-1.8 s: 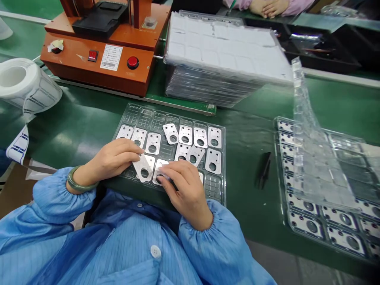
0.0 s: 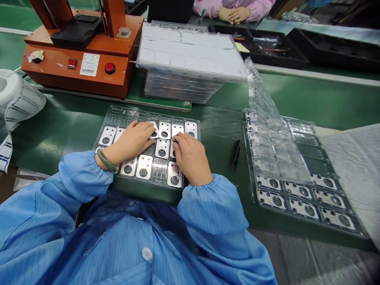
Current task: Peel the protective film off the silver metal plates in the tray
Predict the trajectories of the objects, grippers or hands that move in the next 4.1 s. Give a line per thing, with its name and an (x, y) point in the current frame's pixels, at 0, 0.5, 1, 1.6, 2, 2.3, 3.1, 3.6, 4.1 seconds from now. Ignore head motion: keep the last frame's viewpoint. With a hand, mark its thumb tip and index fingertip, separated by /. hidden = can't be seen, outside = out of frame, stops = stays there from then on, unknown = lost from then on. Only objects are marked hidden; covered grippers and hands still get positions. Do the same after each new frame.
clear plastic tray of plates: (148, 146) (148, 146) (148, 146) (148, 146) (148, 146) (148, 146) (149, 147) (145, 149) (139, 152)
silver metal plate: (153, 130) (149, 139) (149, 143) hidden hidden hidden (147, 159) stops
silver metal plate: (164, 130) (164, 130) (164, 130) (165, 129) (164, 130) (162, 141) (126, 183) stops
silver metal plate: (178, 130) (178, 130) (178, 130) (195, 175) (191, 176) stops
left hand: (154, 140)/(156, 131) (147, 144)/(153, 140) (151, 152)/(154, 148) (162, 141)/(168, 129) (163, 137)/(163, 137) (166, 142)/(165, 144) (151, 185)/(155, 183) (163, 195)/(165, 191) (180, 211)/(182, 190)
right hand: (175, 144)/(172, 137) (177, 141)/(173, 137) (182, 136)/(177, 138) (201, 186)/(198, 183) (189, 189)/(188, 186) (199, 187)/(194, 183) (193, 185)/(197, 176) (211, 205)/(191, 183) (194, 172)/(189, 157)

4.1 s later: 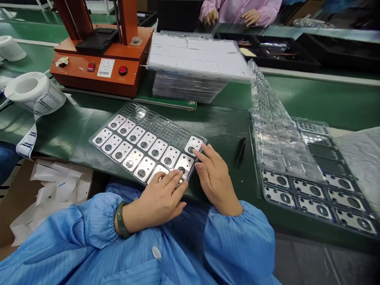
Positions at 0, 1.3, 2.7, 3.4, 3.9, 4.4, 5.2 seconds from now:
clear plastic tray of plates: (147, 144) (156, 153) (154, 156) (155, 154) (155, 153) (162, 156) (159, 155)
silver metal plate: hidden hidden (182, 174) (190, 174) (129, 174) stops
left hand: (185, 202)/(187, 183) (163, 212)/(179, 204) (175, 179)/(178, 174) (182, 206)/(186, 184) (166, 218)/(183, 191) (163, 216)/(186, 203) (135, 194)/(151, 185)
right hand: (198, 164)/(194, 151) (213, 197)/(200, 185) (210, 195)/(199, 187) (211, 195)/(201, 187) (211, 190)/(198, 176) (204, 172)/(197, 160) (190, 179)/(186, 170)

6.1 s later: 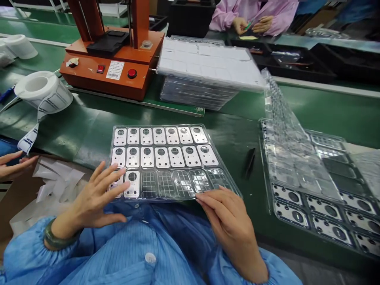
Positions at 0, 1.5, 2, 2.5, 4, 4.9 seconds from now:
white backing strip of sticker roll: (28, 139) (28, 139) (28, 139) (28, 139) (41, 139) (56, 138)
left hand: (124, 209)/(129, 182) (107, 171)/(115, 155) (108, 170)/(116, 155) (90, 168)/(99, 154) (41, 153)/(37, 160) (114, 130)/(110, 127)

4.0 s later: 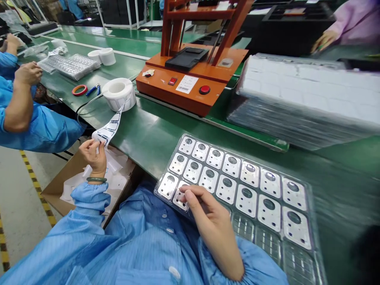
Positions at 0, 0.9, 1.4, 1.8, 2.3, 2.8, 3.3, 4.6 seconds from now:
dark blue adhesive film frame: hidden (179, 138) (197, 133) (192, 132) (195, 135) (197, 135) (199, 134) (195, 142)
white backing strip of sticker roll: (108, 131) (118, 131) stops
left hand: (105, 141)/(100, 146) (177, 142)/(173, 137) (195, 133)/(191, 130) (191, 132)/(186, 130) (194, 134)/(191, 133) (195, 136)/(193, 134) (193, 129)/(188, 134) (189, 143)/(182, 146)

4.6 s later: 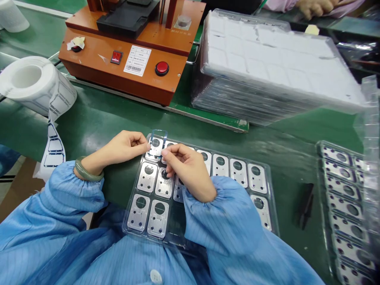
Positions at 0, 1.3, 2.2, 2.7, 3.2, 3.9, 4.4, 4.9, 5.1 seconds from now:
silver metal plate: (155, 149) (155, 149) (155, 149) (155, 149) (155, 149) (155, 149) (158, 146) (167, 138) (166, 138)
dark blue adhesive film frame: (157, 144) (155, 148) (155, 149) (155, 150) (155, 150) (155, 149) (158, 147) (166, 141) (164, 141)
left hand: (151, 147)/(144, 151) (147, 153)/(143, 156) (147, 153)/(144, 156) (147, 154)/(144, 156) (148, 156)/(144, 155) (145, 155)/(143, 155) (147, 151)/(147, 151) (153, 148)/(152, 137) (158, 149)/(155, 144)
right hand: (161, 150)/(164, 156) (158, 153)/(160, 162) (158, 154)/(159, 162) (158, 157)/(157, 163) (160, 157)/(159, 162) (157, 159)/(159, 160) (162, 152)/(165, 155) (167, 153)/(167, 155) (166, 154)/(166, 155)

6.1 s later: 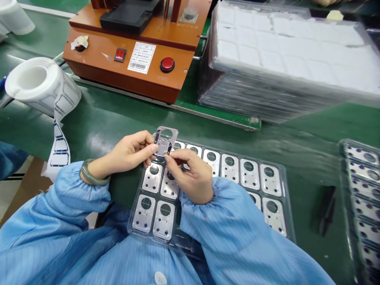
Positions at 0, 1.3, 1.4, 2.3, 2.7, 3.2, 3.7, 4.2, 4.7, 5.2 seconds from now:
silver metal plate: (165, 142) (160, 147) (160, 147) (156, 150) (155, 151) (155, 150) (150, 156) (152, 155) (157, 147) (156, 140)
dark blue adhesive film frame: (164, 143) (160, 149) (159, 149) (155, 151) (155, 153) (155, 151) (150, 157) (152, 156) (157, 148) (157, 142)
left hand: (159, 148)/(150, 150) (156, 143)/(154, 145) (155, 142)/(153, 145) (149, 139)/(151, 147) (153, 141)/(152, 150) (152, 136)/(151, 146) (157, 141)/(149, 151) (147, 140)/(145, 143) (152, 136)/(147, 140) (151, 131)/(149, 135)
right hand: (167, 157)/(166, 158) (163, 160)/(164, 163) (163, 160)/(164, 163) (163, 161)/(162, 164) (167, 163)/(163, 164) (162, 160)/(163, 168) (158, 165)/(162, 175) (161, 163)/(163, 172) (164, 159)/(165, 166) (166, 159)/(166, 160)

